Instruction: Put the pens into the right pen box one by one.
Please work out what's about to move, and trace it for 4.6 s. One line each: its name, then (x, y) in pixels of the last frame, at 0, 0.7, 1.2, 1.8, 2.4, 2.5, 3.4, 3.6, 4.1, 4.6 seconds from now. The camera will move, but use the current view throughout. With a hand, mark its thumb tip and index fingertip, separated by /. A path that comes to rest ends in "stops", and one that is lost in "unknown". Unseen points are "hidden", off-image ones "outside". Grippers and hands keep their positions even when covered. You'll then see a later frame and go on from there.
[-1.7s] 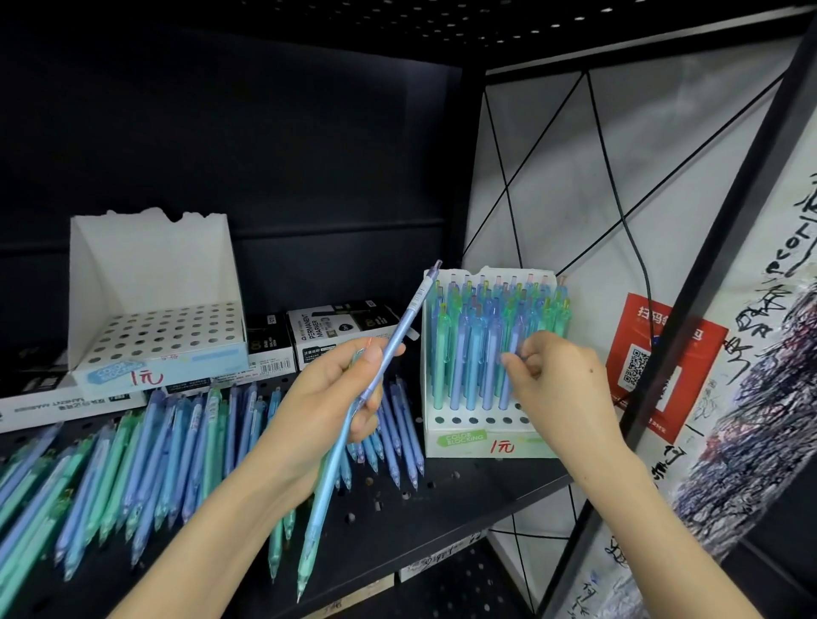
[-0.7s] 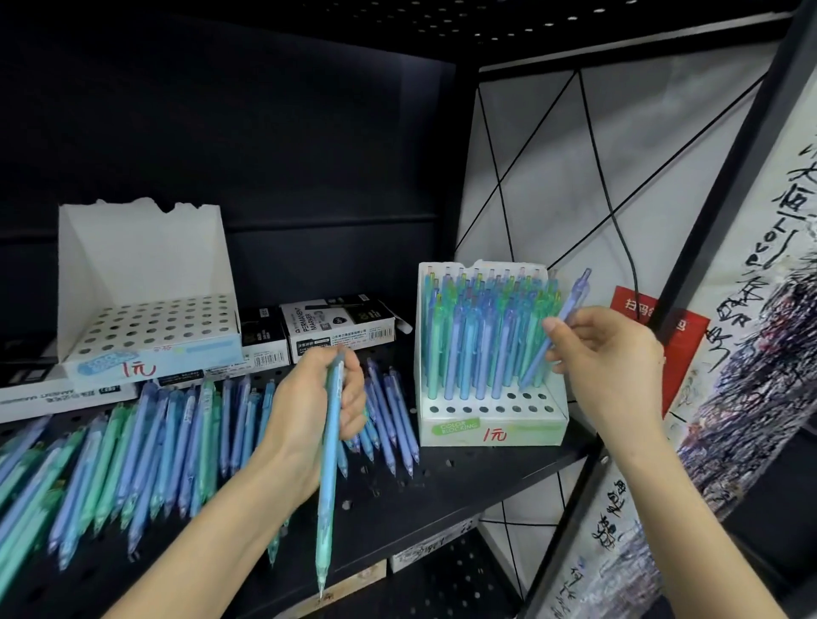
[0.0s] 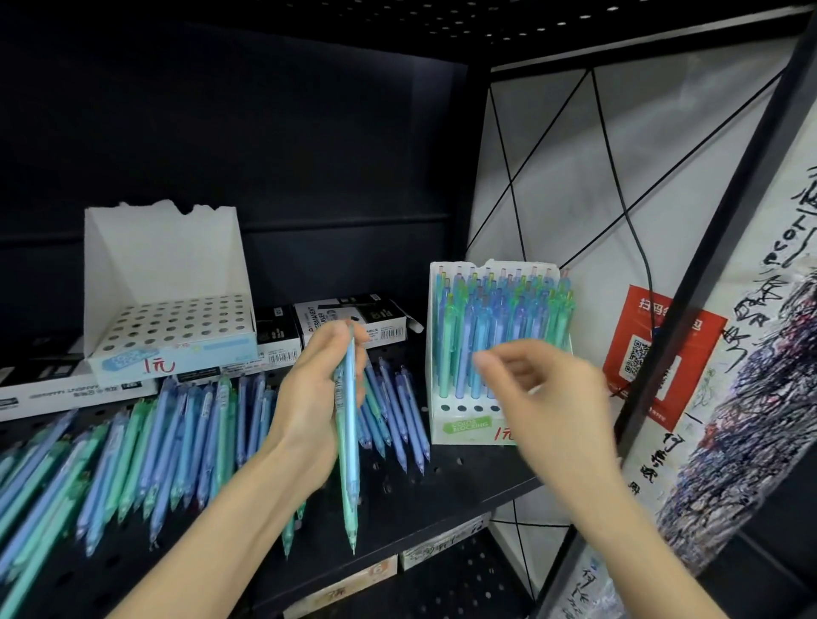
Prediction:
blue pen: (351, 421) (583, 316) (546, 349) (561, 352) (561, 352) (561, 352) (561, 352) (561, 352) hidden hidden
green pen: (347, 479) (343, 439) (343, 461) (391, 444) (603, 345) (604, 344) (564, 352) (570, 333) hidden hidden
left hand: (349, 323)/(372, 342) (352, 331)/(378, 322) (350, 330)/(370, 315) (411, 294)/(440, 282) (439, 378)/(429, 303) (437, 377)/(433, 302) (433, 377)/(434, 306) (392, 373)/(403, 317) (30, 488)/outside (47, 483)/outside
right hand: (476, 353)/(476, 360) (563, 321)/(558, 340) (538, 357)/(547, 357) (380, 396)/(382, 409) (592, 337)/(595, 346) (592, 333)/(593, 348) (560, 363)/(570, 342) (506, 358)/(505, 348) (189, 442)/(231, 391) (165, 427)/(207, 370)

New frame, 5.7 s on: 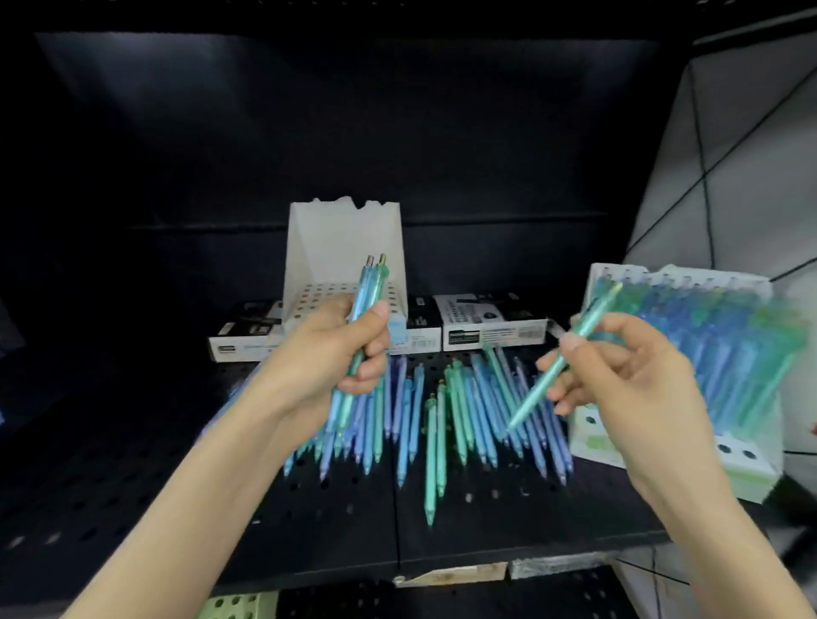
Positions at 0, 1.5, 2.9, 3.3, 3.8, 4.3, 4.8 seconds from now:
green pen: (563, 359) (605, 363) stops
green pen: (363, 347) (706, 333) (627, 359) stops
blue pen: (351, 338) (529, 332) (747, 356) (688, 379) (692, 363) stops
left hand: (388, 302)/(378, 318) (543, 344)/(558, 348) (573, 374)/(585, 347) (588, 398)/(596, 351) (501, 357)/(516, 333) (256, 452)/(242, 420) (281, 443)/(256, 424)
right hand: (568, 331)/(570, 324) (768, 280)/(739, 301) outside/(812, 312) (691, 332)/(694, 326) (588, 357)/(593, 355) (381, 443)/(423, 382) (384, 417)/(425, 376)

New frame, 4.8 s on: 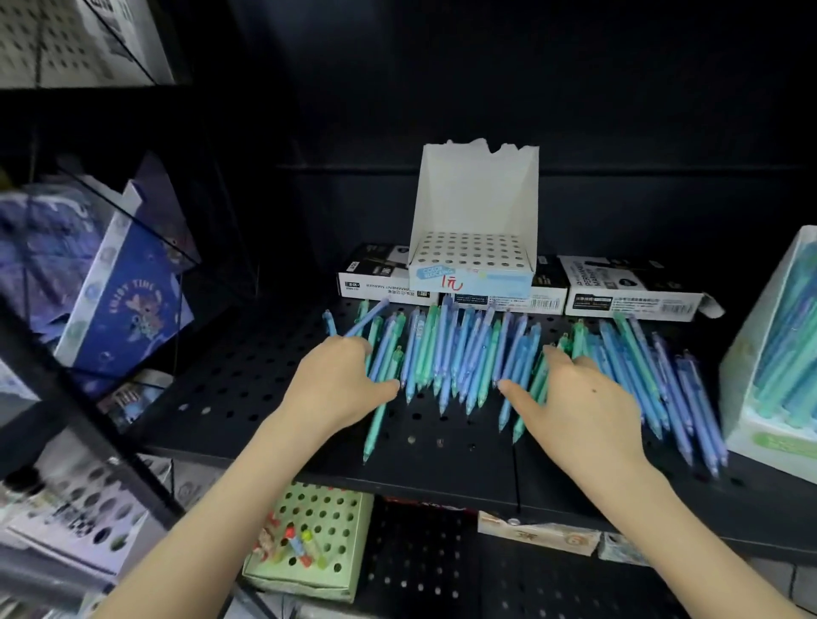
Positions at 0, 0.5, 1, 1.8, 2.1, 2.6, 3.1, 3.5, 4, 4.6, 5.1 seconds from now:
purple pen: hidden hidden hidden (483, 332) (532, 343) outside outside outside outside stops
green pen: hidden hidden hidden (386, 327) (415, 306) (675, 252) (788, 271) (778, 280) outside outside outside
purple pen: hidden hidden hidden (377, 323) (402, 306) (644, 257) (743, 274) (734, 283) (788, 314) (749, 274) (796, 281)
left hand: (398, 377)/(376, 357) (388, 365)/(370, 354) (407, 345)/(366, 361) (377, 334)/(371, 351) (401, 319)/(405, 338) (639, 282)/(665, 297) (732, 309)/(764, 321) (723, 321)/(752, 335) (792, 345)/outside (725, 319)/(760, 326) (733, 326)/(771, 339)
right hand: (500, 369)/(545, 336) (525, 370)/(542, 344) (461, 361)/(517, 327) (477, 339)/(491, 321) (544, 359)/(533, 353) outside/(812, 402) outside outside outside outside outside

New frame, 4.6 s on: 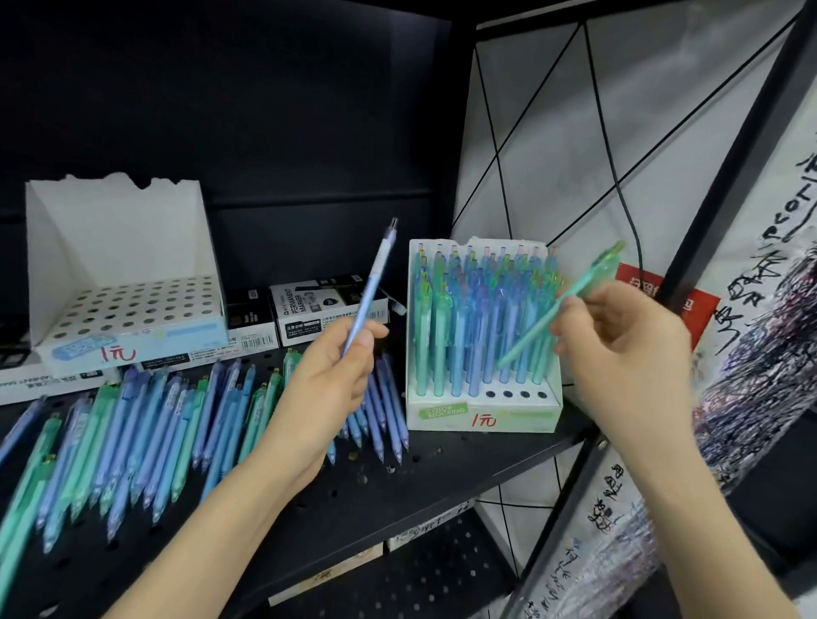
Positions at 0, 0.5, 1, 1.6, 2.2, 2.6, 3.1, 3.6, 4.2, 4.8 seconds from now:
green pen: (559, 309) (504, 341) (498, 338) stops
purple pen: (370, 288) (398, 288) (475, 337) (543, 341) (515, 340) stops
green pen: (8, 566) (8, 566) (8, 566) (8, 566) (8, 566) (8, 566) (8, 566) (8, 566) (8, 566) (25, 604)
green pen: hidden hidden hidden hidden hidden hidden (242, 500) (242, 500) (242, 500) (298, 482)
pile of blue, green and purple pens: (185, 434) (185, 434) (185, 434) (185, 434) (185, 434) (195, 434) (179, 435) (165, 435) (168, 441) (168, 441)
left hand: (367, 329)/(390, 328) (373, 333)/(398, 337) (419, 371)/(446, 376) (413, 385)/(411, 324) (318, 357)/(337, 327) outside (51, 450)/outside (46, 450)/(15, 414) (95, 531)/(33, 455) (25, 609)/(22, 602)
right hand: (566, 295)/(552, 314) (508, 335)/(521, 361) (483, 327)/(476, 310) (551, 314)/(551, 332) (399, 360)/(401, 344) (304, 391)/(340, 344) (279, 397)/(313, 351) (243, 408)/(264, 374) (212, 499)/(241, 397) (288, 471)/(276, 436)

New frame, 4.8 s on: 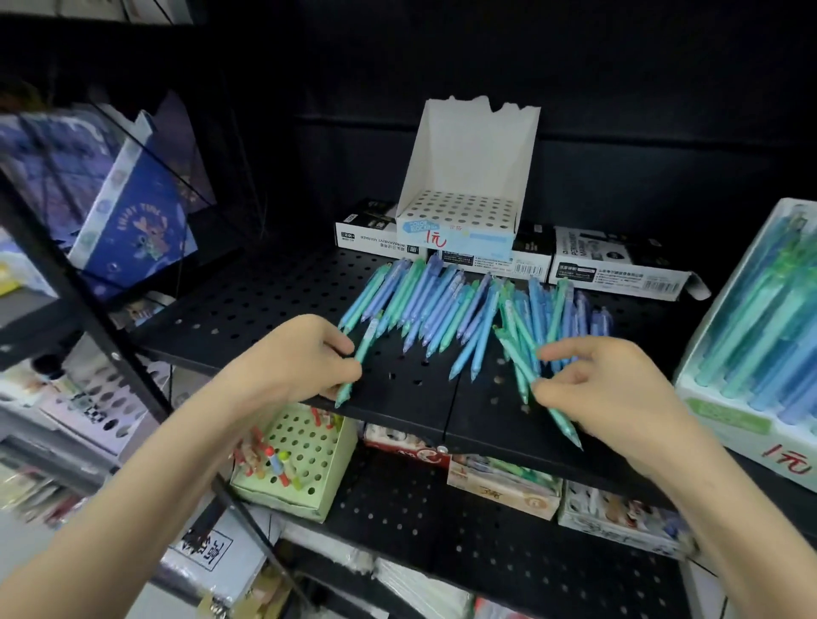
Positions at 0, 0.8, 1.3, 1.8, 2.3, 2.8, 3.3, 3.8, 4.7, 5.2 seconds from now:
green pen: (359, 360) (410, 308) (429, 258) (441, 229) (550, 205) (660, 234) (685, 246) (710, 278) (688, 293) (563, 232)
green pen: (536, 387) (484, 311) (446, 289) (448, 265) (561, 239) (683, 272) (718, 292) (733, 330) outside outside
green pen: hidden hidden (512, 345) (498, 296) outside outside outside outside stops
left hand: (358, 362)/(356, 359) (423, 327)/(434, 325) (458, 277)/(459, 283) (462, 245)/(472, 256) (574, 234)/(585, 250) (688, 270)/(703, 285) (738, 306)/(725, 320) (732, 340)/(749, 367) (674, 306)/(698, 323) (554, 252)/(575, 264)
right hand: (526, 377)/(525, 346) (481, 314)/(487, 286) (503, 295)/(523, 295) (516, 310)/(531, 332) outside outside outside outside outside (736, 285)/(728, 264)

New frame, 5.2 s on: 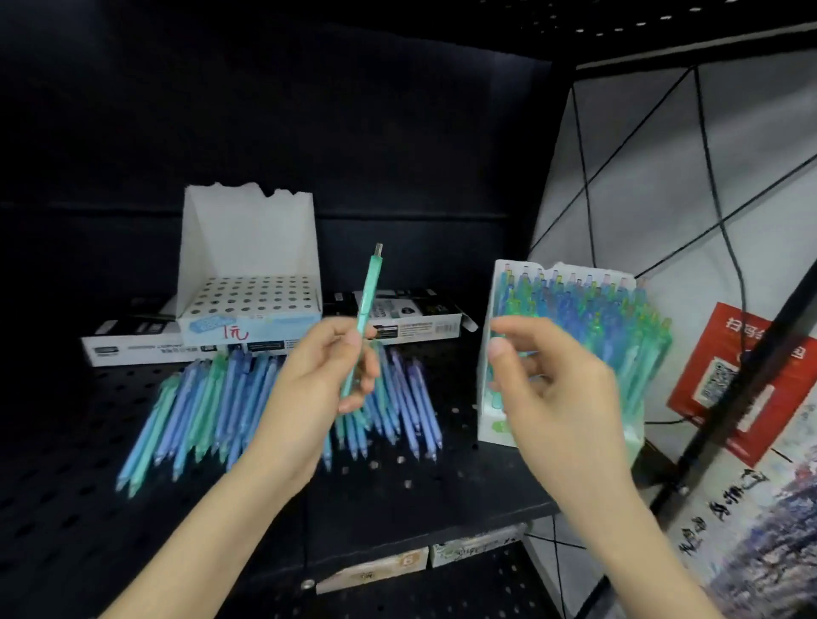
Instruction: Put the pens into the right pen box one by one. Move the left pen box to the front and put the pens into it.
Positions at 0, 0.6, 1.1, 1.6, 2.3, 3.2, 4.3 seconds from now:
green pen: (363, 316) (4, 354) outside outside outside outside outside
white pen box with blue label: (250, 273) (253, 274) (84, 287) outside outside outside outside
left hand: (359, 332)/(380, 339) outside/(35, 366) outside outside outside outside (184, 356)/(188, 295)
right hand: (492, 338)/(483, 322) (312, 291)/(319, 272) (207, 309)/(193, 268) (67, 434)/(39, 372) outside outside (346, 411)/(371, 391)

